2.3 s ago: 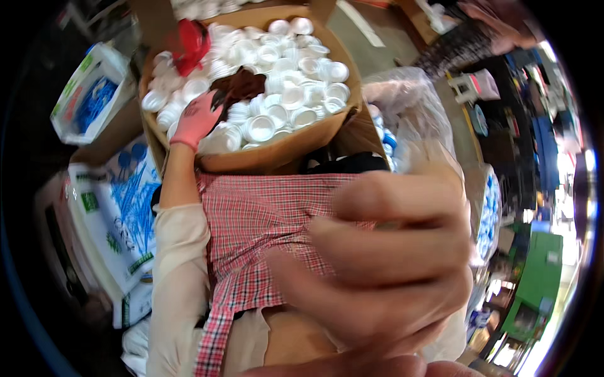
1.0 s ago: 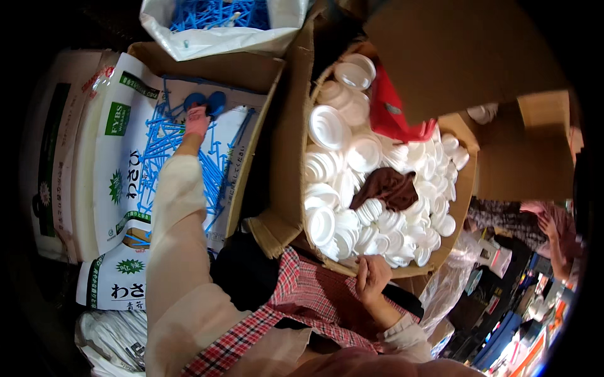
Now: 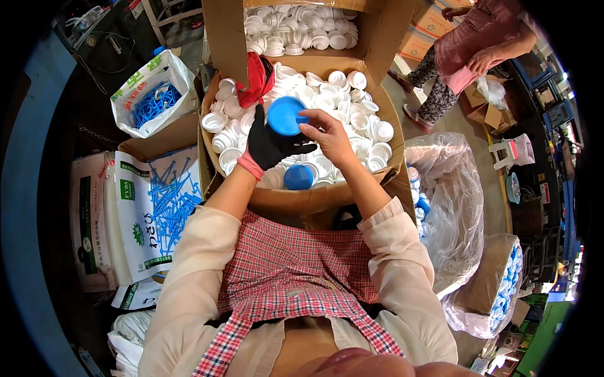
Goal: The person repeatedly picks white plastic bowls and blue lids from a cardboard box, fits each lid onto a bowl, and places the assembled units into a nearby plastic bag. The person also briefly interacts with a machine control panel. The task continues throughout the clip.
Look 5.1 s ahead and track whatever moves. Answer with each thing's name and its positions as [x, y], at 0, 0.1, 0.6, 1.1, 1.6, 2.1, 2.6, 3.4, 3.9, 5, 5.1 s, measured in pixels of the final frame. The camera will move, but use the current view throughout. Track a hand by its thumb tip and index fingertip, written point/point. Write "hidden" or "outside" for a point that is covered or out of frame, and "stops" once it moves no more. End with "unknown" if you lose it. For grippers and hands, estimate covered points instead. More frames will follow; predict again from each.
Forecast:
brown cloth: [254, 126] [254, 126] [304, 121] [288, 130] [355, 129] [343, 141] [303, 133] [300, 166] stops
blue plastic lid: [287, 116] [270, 117] [269, 119] [298, 120] [259, 127] stops
blue plastic lid: [298, 178] [298, 178] [298, 178] [298, 178] [298, 178] [307, 154] [289, 138] [255, 110] [288, 107] [276, 108] [282, 112]
white plastic bowl: hidden hidden hidden hidden hidden hidden hidden hidden [361, 113] [336, 118] [333, 117]
left hand: [258, 103]/[300, 106] [243, 100]/[282, 96] [257, 104]/[274, 103] [298, 123]/[302, 120] [295, 141]/[290, 126] [300, 151]/[299, 137] [290, 111]/[305, 112] [227, 100]/[261, 94] [266, 94]/[293, 86] [256, 97]/[286, 87] [262, 97]/[294, 92]
right hand: [302, 129]/[300, 118] [314, 110]/[316, 100] [312, 113]/[318, 119] [295, 144]/[293, 135] [363, 115]/[365, 108] [346, 132]/[344, 123] [300, 140]/[301, 127] [352, 137]/[353, 117] [364, 123]/[362, 102] [351, 127]/[342, 101] [338, 136]/[341, 100]

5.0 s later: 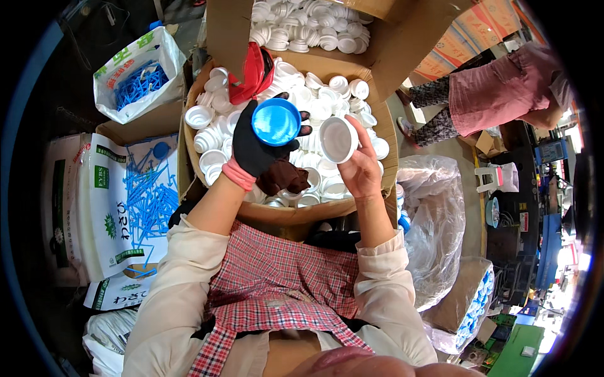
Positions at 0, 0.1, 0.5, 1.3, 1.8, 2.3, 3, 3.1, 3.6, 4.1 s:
blue plastic lid: [276, 122] [281, 127] [290, 144] [296, 136] [322, 145] [325, 142] [314, 139] [324, 140] [402, 245] hidden
white plastic bowl: [338, 139] [336, 139] [307, 146] [306, 147] [317, 153] [321, 149] [302, 146] [307, 144] [400, 243] hidden
left hand: [252, 101]/[288, 94] [259, 101]/[295, 101] [291, 127]/[315, 125] [313, 151]/[314, 124] [317, 165]/[314, 140] [320, 167]/[320, 137] [295, 168]/[301, 148] [306, 151]/[309, 130] [293, 166]/[306, 143] [246, 113]/[253, 101]
right hand: [354, 155]/[347, 120] [338, 162]/[347, 120] [310, 169]/[311, 135] [313, 170]/[310, 135] [345, 125]/[325, 141] [314, 166]/[327, 135] [295, 171]/[313, 134] [308, 172]/[337, 132] [396, 246]/[407, 245] [403, 207]/[409, 201]

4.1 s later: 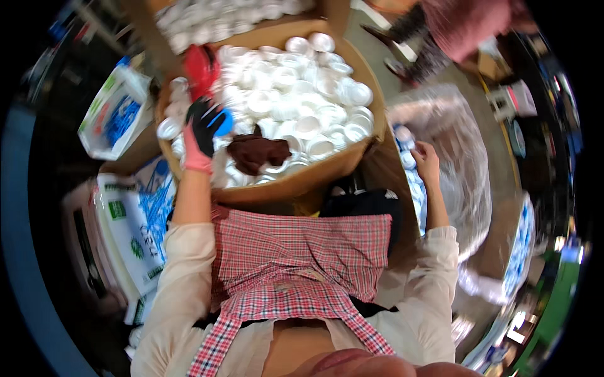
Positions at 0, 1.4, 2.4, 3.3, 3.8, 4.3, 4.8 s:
blue plastic lid: [219, 122] [227, 120] [247, 115] [234, 117] [237, 115] [245, 115] [253, 111]
white plastic bowl: hidden [297, 101] [285, 124] [240, 121] [240, 122] [245, 128] [252, 126]
left hand: [204, 112]/[208, 99] [193, 96]/[233, 85] [210, 101]/[249, 95] [256, 133]/[233, 88] [253, 133]/[236, 91] [240, 135]/[245, 96] [239, 119]/[255, 97]
right hand: [412, 150]/[416, 142] [303, 98]/[313, 93] [300, 151]/[280, 115] [248, 146]/[239, 103] [249, 146]/[239, 105] [259, 118]/[253, 100] [263, 114]/[264, 105]

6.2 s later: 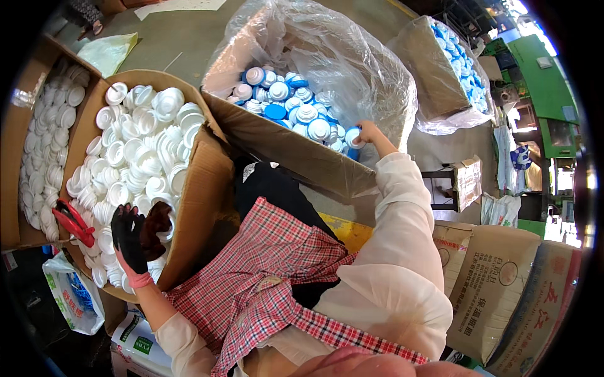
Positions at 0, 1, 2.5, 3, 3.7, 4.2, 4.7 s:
left hand: [134, 222]/[127, 206] [159, 224]/[152, 209] unknown
right hand: [353, 143]/[354, 126] [297, 134]/[290, 110] [200, 214]/[194, 211] unknown

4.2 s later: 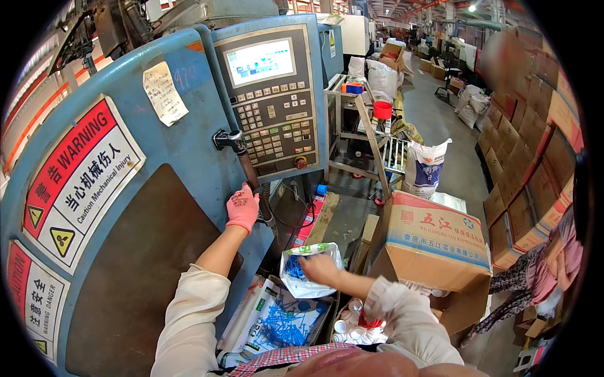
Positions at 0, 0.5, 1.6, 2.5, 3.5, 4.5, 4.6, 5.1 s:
left hand: [257, 193]/[246, 186] [253, 194]/[244, 193] [339, 235]/[333, 225] [321, 144]/[324, 131] [304, 344]/[300, 342] [293, 354]/[290, 358] [285, 350]/[282, 354] [299, 324]/[297, 317]
right hand: [305, 269]/[304, 262] [339, 351]/[336, 347] outside [379, 373]/[379, 373] outside outside outside outside

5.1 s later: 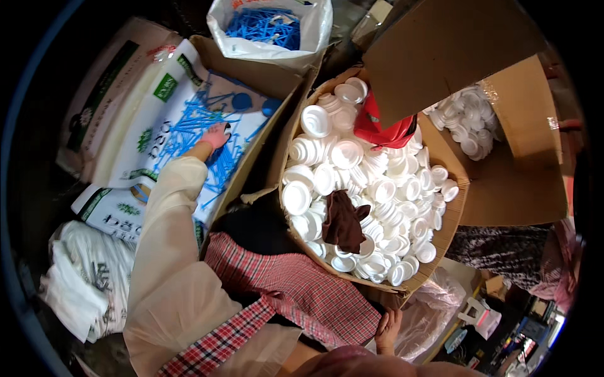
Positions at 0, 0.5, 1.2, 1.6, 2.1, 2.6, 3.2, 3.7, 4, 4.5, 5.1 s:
brown cloth: [344, 221] [344, 221] [344, 221] [347, 224] [389, 267] [369, 270] [398, 270] [385, 263] [356, 273] stops
blue plastic lid: hidden hidden [258, 86] [406, 224] [427, 296] [395, 268] [374, 296] stops
blue plastic lid: [271, 107] [271, 107] [259, 82] [322, 163] [322, 163] [322, 163] [366, 190] [378, 184] [367, 161] [376, 193] [387, 207]
white plastic bowl: hidden hidden hidden hidden hidden hidden hidden hidden hidden [417, 217] [435, 264]
left hand: [229, 138]/[228, 127] [251, 110]/[253, 91] [258, 94]/[253, 77] [362, 159]/[378, 140] [397, 218]/[397, 227] [376, 221]/[381, 207] [389, 209]/[396, 201] [387, 211]/[398, 200] [388, 177]/[401, 175] [396, 191]/[412, 211] [413, 214]/[432, 223]
right hand: [386, 315]/[386, 310] [387, 314]/[387, 311] [361, 273]/[368, 260] [360, 226]/[365, 218] [373, 250]/[382, 248] [379, 248]/[386, 243] [390, 242]/[399, 239] [372, 237]/[380, 232] [392, 222]/[405, 213] [417, 220]/[421, 225] [435, 286]/[449, 255]

